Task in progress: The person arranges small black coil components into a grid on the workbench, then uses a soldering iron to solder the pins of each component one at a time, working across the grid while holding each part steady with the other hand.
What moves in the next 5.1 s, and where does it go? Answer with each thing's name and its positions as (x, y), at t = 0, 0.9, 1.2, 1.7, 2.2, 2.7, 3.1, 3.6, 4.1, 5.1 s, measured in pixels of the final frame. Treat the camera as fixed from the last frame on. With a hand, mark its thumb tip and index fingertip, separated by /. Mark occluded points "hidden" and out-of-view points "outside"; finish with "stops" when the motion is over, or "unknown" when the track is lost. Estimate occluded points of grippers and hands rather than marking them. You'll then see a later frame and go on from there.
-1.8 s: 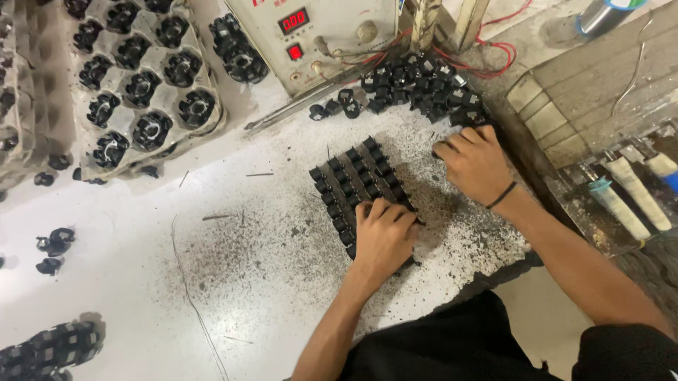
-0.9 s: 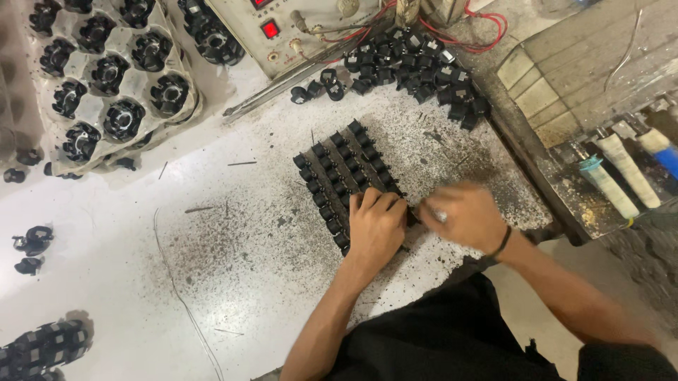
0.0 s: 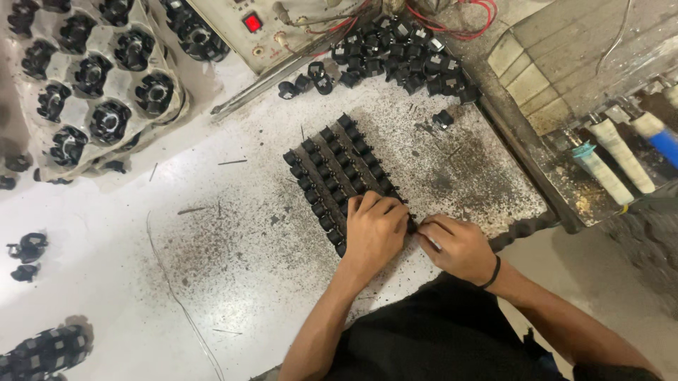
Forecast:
small black coil: (443, 120) (365, 112) (364, 114) hidden hidden hidden hidden hidden hidden hidden
small black coil: hidden hidden (398, 92) (403, 141) (381, 135) hidden hidden hidden hidden hidden
small black coil: hidden hidden hidden (414, 91) (414, 91) (415, 98) (400, 139) hidden hidden hidden
small black coil: hidden hidden hidden hidden hidden hidden hidden (392, 75) (396, 146) (400, 157)
left hand: (402, 218)/(405, 214) (347, 122)/(348, 111) (361, 116)/(359, 104) (368, 110)/(371, 96) (367, 109)/(373, 95) (374, 126)/(380, 97) (377, 123)/(383, 104) (383, 134)/(382, 102) (385, 136)/(385, 105) (391, 148)/(386, 99)
right hand: (418, 239)/(423, 231) (385, 102)/(390, 95) (411, 102)/(397, 86) (403, 137)/(398, 125) (386, 133)/(387, 126) (422, 120)/(408, 108) (393, 140)/(399, 135) (399, 88)/(395, 80) (394, 151)/(401, 144) (407, 167)/(417, 163)

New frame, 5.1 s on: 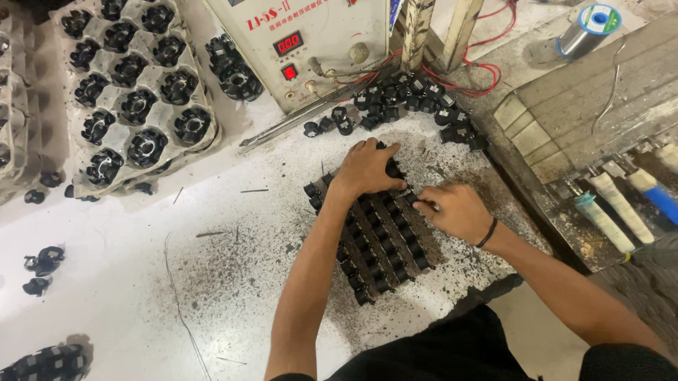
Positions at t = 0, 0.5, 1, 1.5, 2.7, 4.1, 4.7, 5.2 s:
thin strand of solder wire: (180, 311) (180, 311) (180, 311) (180, 311) (180, 311) (180, 311) (177, 284) (284, 287)
small black coil: (411, 197) hidden hidden hidden hidden hidden (401, 182) (401, 182)
small black coil: hidden (443, 134) (433, 212) (411, 197) stops
small black coil: hidden hidden hidden (459, 132) hidden hidden (417, 207) (417, 207)
small black coil: hidden hidden hidden hidden (450, 224) hidden (425, 220) (425, 220)
left hand: (402, 188)/(399, 144) (403, 188)/(399, 140) (408, 202)/(402, 137) (411, 202)/(401, 137) (423, 228)/(422, 224) (430, 243)/(432, 239) (205, 272)/(189, 266) (164, 227)/(162, 224)
right hand: (417, 207)/(426, 204) (440, 143)/(449, 133) (435, 218)/(438, 208) (459, 152)/(456, 128) (454, 226)/(458, 218) (447, 258)/(453, 253) (476, 241)/(478, 232) (597, 223)/(611, 222)

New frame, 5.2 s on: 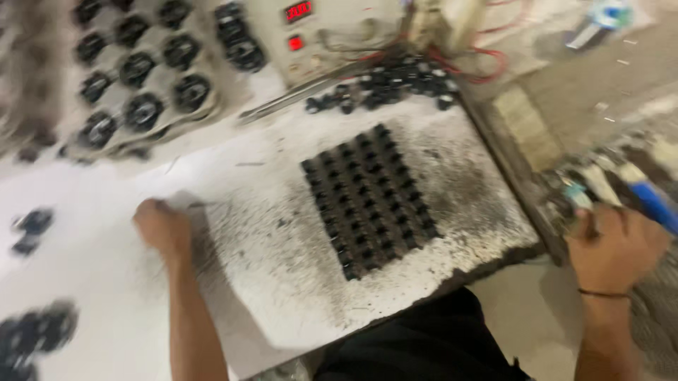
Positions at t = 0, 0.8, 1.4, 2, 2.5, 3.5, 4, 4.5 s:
soldering iron with cream handle and teal collar: (583, 201) (518, 262) (496, 231) (512, 257) (491, 247) (480, 226) (494, 215) (475, 208)
thin strand of solder wire: (280, 262) (504, 277) (495, 261) (415, 282) (359, 297) hidden hidden (366, 262)
left hand: (160, 196)/(158, 193) (506, 282)/(514, 276) (499, 269)/(509, 260) (426, 256)/(431, 238) (440, 258)/(440, 248) (431, 250)/(432, 235) (409, 231)/(414, 212) (419, 235)/(423, 220)
right hand: (584, 221)/(597, 220) (508, 273)/(525, 262) (532, 274)/(519, 228) (537, 283)/(536, 269) (515, 274)/(520, 257) (507, 246)/(512, 234) (525, 232)/(518, 226) (506, 224)/(505, 219)

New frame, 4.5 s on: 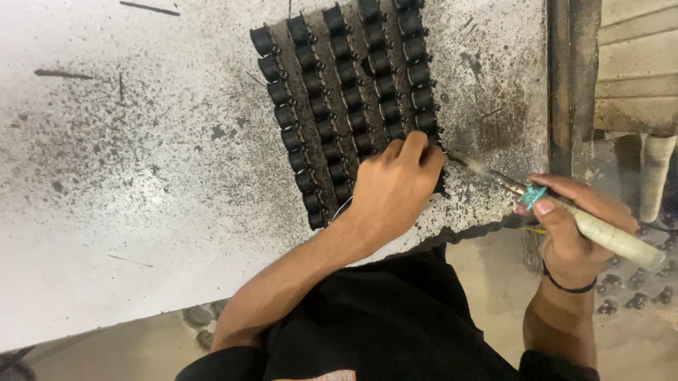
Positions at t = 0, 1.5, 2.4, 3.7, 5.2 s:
soldering iron with cream handle and teal collar: (545, 202) (542, 173) (546, 149) (548, 122) (537, 81)
thin strand of solder wire: (341, 208) (348, 186) (311, 254) (312, 240) (303, 240)
left hand: (416, 176)/(427, 159) (417, 152)/(425, 137) (404, 123)/(417, 105) (408, 98)/(418, 86) (414, 76)/(421, 58)
right hand: (543, 198)/(536, 182) (534, 167)/(535, 153) (550, 147)/(541, 136) (545, 113)/(536, 101) (526, 80)/(527, 60)

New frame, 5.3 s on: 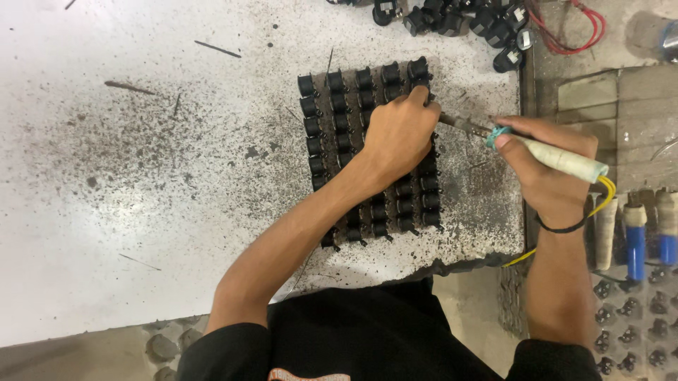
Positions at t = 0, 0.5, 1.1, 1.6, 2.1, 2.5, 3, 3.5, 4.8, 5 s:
soldering iron with cream handle and teal collar: (511, 141) (525, 136) (517, 125) (514, 107) (520, 104) (514, 100) (509, 88) (509, 84) (519, 104) (514, 102)
thin strand of solder wire: (306, 264) (324, 248) (308, 261) hidden hidden hidden hidden hidden (298, 257) (297, 257)
left hand: (417, 129)/(423, 120) (450, 64)/(481, 23) (410, 109)/(416, 102) (414, 100)/(421, 86) (400, 62)/(418, 45) (408, 89)/(413, 81) (409, 81)/(413, 72) (408, 79)/(414, 70) (408, 63)/(417, 58) (406, 76)/(411, 73)
right hand: (499, 137)/(504, 125) (526, 133)/(520, 116) (512, 125)/(506, 109) (510, 109)/(507, 93) (520, 102)/(514, 84) (510, 97)/(505, 79) (499, 87)/(496, 70) (502, 83)/(498, 67) (516, 103)/(512, 84) (510, 102)/(507, 83)

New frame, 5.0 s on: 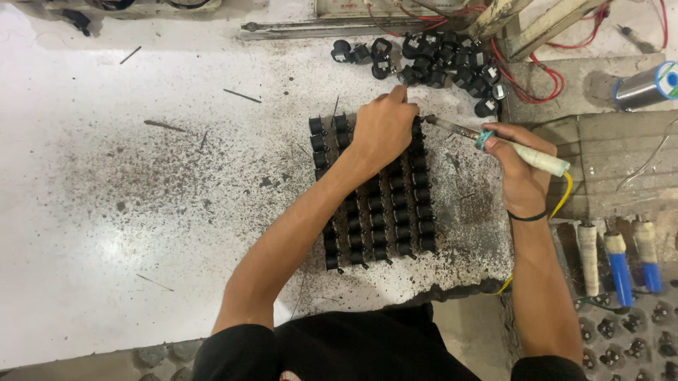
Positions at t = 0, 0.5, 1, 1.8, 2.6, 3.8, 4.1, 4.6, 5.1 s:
soldering iron with cream handle and teal collar: (496, 143) (505, 139) (474, 144) (465, 127) (472, 158) (475, 174) (477, 181) (466, 172) (480, 192)
left hand: (403, 121)/(407, 119) (399, 114)/(403, 109) (377, 126)/(384, 120) (388, 129)/(394, 116) (384, 151)/(391, 138) (377, 151)/(381, 144) (384, 162)/(390, 155) (389, 166)/(395, 157) (382, 164)/(386, 156)
right hand: (492, 143)/(489, 127) (502, 138)/(497, 124) (471, 141)/(465, 129) (458, 128)/(456, 117) (469, 155)/(463, 141) (475, 169)/(472, 155) (473, 179)/(468, 164) (459, 167)/(458, 154) (476, 189)/(473, 172)

